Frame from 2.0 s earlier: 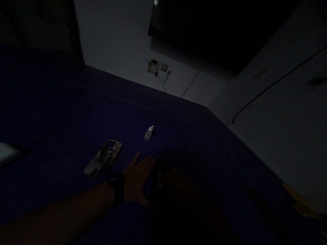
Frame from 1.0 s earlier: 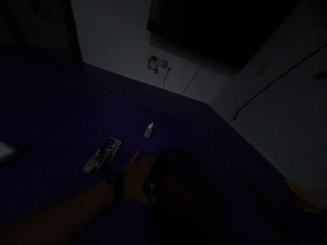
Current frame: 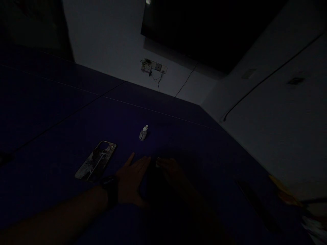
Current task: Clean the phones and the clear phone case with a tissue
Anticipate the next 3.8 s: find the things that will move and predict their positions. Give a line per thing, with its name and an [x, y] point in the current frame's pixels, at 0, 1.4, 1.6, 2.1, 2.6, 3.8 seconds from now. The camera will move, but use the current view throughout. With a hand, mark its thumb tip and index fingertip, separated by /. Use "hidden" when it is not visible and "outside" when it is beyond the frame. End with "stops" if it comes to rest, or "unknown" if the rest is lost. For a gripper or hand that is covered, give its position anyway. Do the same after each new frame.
folded white tissue: [158, 163] [161, 184] [161, 192] [160, 164] [162, 201] [153, 186]
right hand: [163, 169]/[154, 165] [162, 191]/[155, 191] [162, 197]/[155, 197] [160, 166]/[156, 169] [161, 212]/[153, 206] [151, 185]/[143, 184]

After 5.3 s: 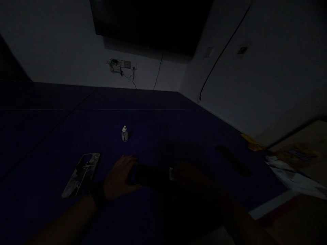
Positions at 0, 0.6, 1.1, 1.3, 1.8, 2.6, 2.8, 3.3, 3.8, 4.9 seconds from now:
folded white tissue: [172, 174] [159, 172] [138, 171] [160, 166] [160, 178] [165, 174] [168, 182] [139, 181] [167, 169] [167, 186]
right hand: [177, 180]/[168, 180] [162, 177]/[159, 179] [141, 174]/[138, 177] [163, 172]/[157, 172] [163, 183]/[160, 185] [169, 180]/[162, 182] [173, 186]/[167, 188] [141, 190]/[137, 194] [171, 172]/[164, 171] [172, 193]/[164, 190]

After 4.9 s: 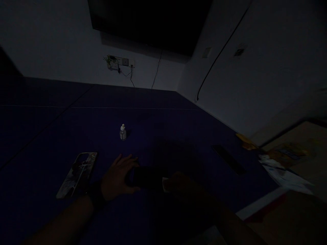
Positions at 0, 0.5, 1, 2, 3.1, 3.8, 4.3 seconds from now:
black smartphone: [150, 178] [149, 177] [149, 177] [147, 177] [145, 176] stops
folded white tissue: [166, 184] [163, 185] [160, 184] [156, 183] [150, 179] [146, 167] [141, 170]
right hand: [170, 191]/[162, 189] [169, 189]/[159, 187] [167, 190]/[158, 188] [162, 187]/[153, 185] [153, 187]/[146, 187] [148, 175]/[144, 176] [143, 179]/[137, 179]

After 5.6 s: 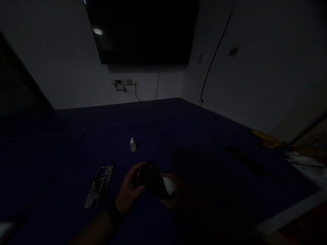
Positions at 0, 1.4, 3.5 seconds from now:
black smartphone: [152, 182] [145, 174] [144, 176]
folded white tissue: [169, 185] [160, 174] [159, 173]
left hand: [146, 184]/[145, 165] [134, 169]/[142, 164] [137, 170]/[142, 167]
right hand: [163, 203]/[161, 177] [165, 180]/[158, 175] [162, 179]/[154, 177]

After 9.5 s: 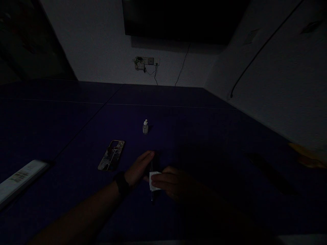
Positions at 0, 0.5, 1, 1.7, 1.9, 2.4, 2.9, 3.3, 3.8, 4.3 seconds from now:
folded white tissue: [154, 181] [156, 180] [154, 179] [154, 193] [152, 176] [154, 173] [153, 176] [153, 182] [151, 180] [153, 162]
right hand: [164, 184]/[150, 186] [164, 190]/[151, 189] [163, 183]/[150, 183] [161, 202]/[153, 204] [160, 183]/[148, 183] [162, 179]/[150, 180] [161, 180]/[148, 180] [160, 190]/[148, 189] [160, 188]/[148, 188] [162, 168]/[148, 163]

